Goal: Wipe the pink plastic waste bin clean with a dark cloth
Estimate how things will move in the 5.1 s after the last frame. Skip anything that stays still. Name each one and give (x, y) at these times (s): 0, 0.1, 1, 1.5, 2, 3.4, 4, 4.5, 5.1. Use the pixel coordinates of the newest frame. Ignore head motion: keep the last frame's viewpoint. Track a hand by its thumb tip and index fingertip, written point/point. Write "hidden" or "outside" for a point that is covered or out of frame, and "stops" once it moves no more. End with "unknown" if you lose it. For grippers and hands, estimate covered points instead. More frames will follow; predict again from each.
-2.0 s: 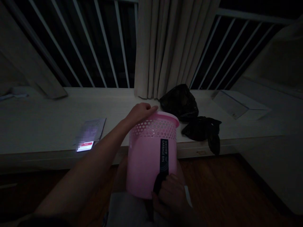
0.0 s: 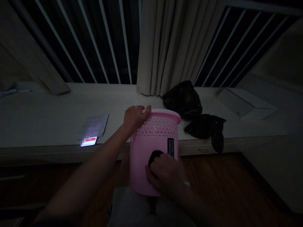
dark cloth: (155, 160) (155, 173) (159, 141) (158, 186) (168, 148) (157, 140) (151, 180) (167, 170) (168, 142)
left hand: (150, 106)/(143, 115) (150, 106)/(143, 115) (150, 106)/(143, 115) (151, 106)/(144, 116) (154, 105)/(146, 113) (156, 104)/(146, 112) (152, 101)/(147, 112) unknown
right hand: (148, 164)/(153, 174) (150, 179)/(154, 190) (153, 145)/(156, 155) (152, 191)/(155, 204) (163, 149)/(168, 160) (151, 145)/(156, 152) (144, 191)/(150, 200) (164, 175)/(171, 186) (164, 143)/(170, 154)

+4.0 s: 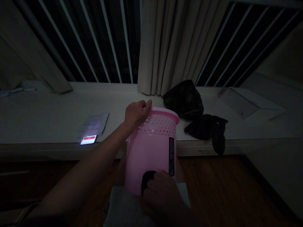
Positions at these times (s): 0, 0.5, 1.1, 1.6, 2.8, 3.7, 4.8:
dark cloth: (148, 180) (164, 171) (166, 142) (153, 150) (161, 142) (168, 179) (154, 141)
right hand: (140, 191)/(146, 201) (160, 176)/(168, 187) (162, 143)/(167, 154) (148, 155)/(151, 165) (157, 144)/(160, 156) (164, 183)/(167, 199) (147, 144)/(151, 153)

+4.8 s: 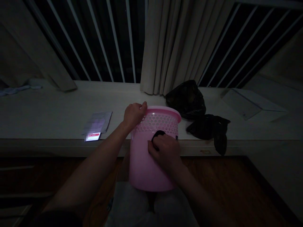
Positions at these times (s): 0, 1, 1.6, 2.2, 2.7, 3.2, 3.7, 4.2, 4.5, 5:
dark cloth: (157, 138) (167, 149) (143, 177) (139, 161) (157, 141) (148, 177) (149, 135) (163, 160) (163, 163) (148, 172)
right hand: (151, 141)/(154, 150) (163, 151)/(169, 164) (138, 189)/(141, 197) (133, 173)/(137, 175) (151, 148)/(155, 153) (140, 186)/(144, 197) (142, 145)/(145, 148) (158, 164)/(163, 171) (156, 171)/(159, 180) (136, 201)/(148, 199)

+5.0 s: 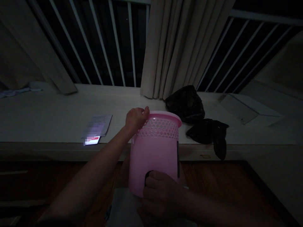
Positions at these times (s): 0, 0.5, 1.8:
dark cloth: (149, 177) (150, 184) (149, 157)
right hand: (137, 208)/(149, 207) (133, 219)/(140, 219) (143, 148)/(148, 153)

